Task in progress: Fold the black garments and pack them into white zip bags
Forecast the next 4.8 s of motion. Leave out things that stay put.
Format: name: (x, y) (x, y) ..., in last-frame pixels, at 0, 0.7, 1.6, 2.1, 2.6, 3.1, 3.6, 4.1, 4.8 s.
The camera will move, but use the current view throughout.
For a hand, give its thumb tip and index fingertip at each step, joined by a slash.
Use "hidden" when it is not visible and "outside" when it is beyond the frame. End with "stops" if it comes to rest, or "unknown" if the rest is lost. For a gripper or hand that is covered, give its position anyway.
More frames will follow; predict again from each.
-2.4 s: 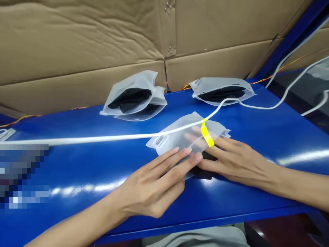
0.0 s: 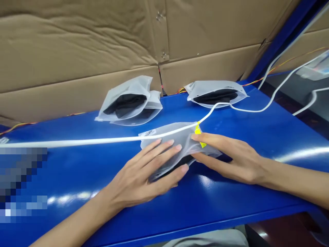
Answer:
translucent white zip bag: (172, 144) (145, 132) (146, 135) (147, 134) (164, 131) (177, 134) (180, 135) stops
black garment with orange logo: (174, 159) (146, 140) (151, 143) (148, 141) (165, 141) (171, 153) (179, 151) (185, 162) (191, 161)
left hand: (173, 177)/(182, 169) (133, 153)/(156, 128) (160, 157)/(174, 140) (150, 152)/(156, 124) (154, 155)/(166, 132) (156, 160)/(174, 143) (164, 160)/(174, 136) (165, 167)/(170, 137) (155, 159)/(168, 144)

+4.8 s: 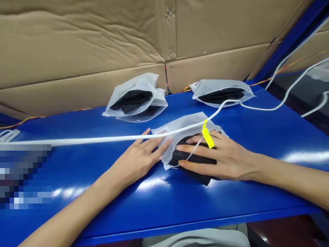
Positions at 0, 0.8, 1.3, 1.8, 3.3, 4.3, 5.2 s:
translucent white zip bag: (185, 133) (179, 139) (174, 140) (152, 135) (104, 145) (105, 152) (105, 152)
black garment with orange logo: (195, 158) (194, 175) (206, 199) (198, 177) (191, 146) (195, 156) (186, 148)
left hand: (159, 155)/(172, 140) (147, 151)/(168, 138) (136, 154)/(157, 140) (159, 163)/(156, 136) (145, 138)/(134, 132) (164, 169)/(173, 160) (162, 181)/(177, 176)
right hand: (196, 161)/(178, 165) (211, 186)/(190, 180) (204, 198)/(200, 206) (205, 187)/(193, 184) (204, 158)/(189, 135) (202, 134)/(201, 135) (193, 174)/(186, 145)

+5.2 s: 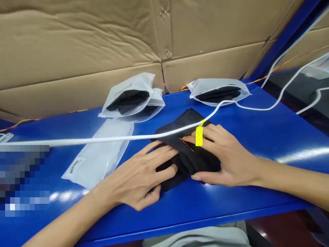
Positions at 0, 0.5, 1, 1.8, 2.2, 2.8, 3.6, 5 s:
black garment with orange logo: (184, 148) (184, 146) (184, 146) (184, 146) (184, 146) (184, 145) (187, 145) (179, 132)
left hand: (160, 182)/(175, 176) (164, 177)/(178, 169) (162, 176)/(180, 166) (163, 173)/(181, 163) (164, 173)/(181, 162) (163, 173)/(183, 164) (164, 184)/(180, 169) (137, 135)/(137, 119)
right hand: (191, 174)/(184, 145) (193, 168)/(175, 153) (201, 159)/(185, 165) (199, 163)/(186, 163) (202, 161)/(187, 161) (205, 157)/(190, 158) (207, 148)/(198, 144) (214, 117)/(217, 106)

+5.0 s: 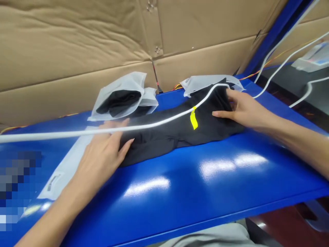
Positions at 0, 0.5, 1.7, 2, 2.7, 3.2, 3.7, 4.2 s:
black garment with orange logo: (175, 132) (171, 129) (192, 173) (194, 171) (192, 169) stops
left hand: (131, 138)/(130, 120) (120, 126)/(120, 122) (136, 218)/(127, 218) (157, 179)/(170, 155) (157, 169)/(173, 150) (161, 188)/(174, 150) (161, 178)/(179, 156) (168, 206)/(160, 198)
right hand: (209, 115)/(212, 103) (214, 105)/(217, 94) (290, 164)/(260, 170) (206, 147)/(200, 144) (205, 166)/(184, 139) (205, 165)/(185, 139) (206, 163)/(186, 142) (212, 178)/(200, 164)

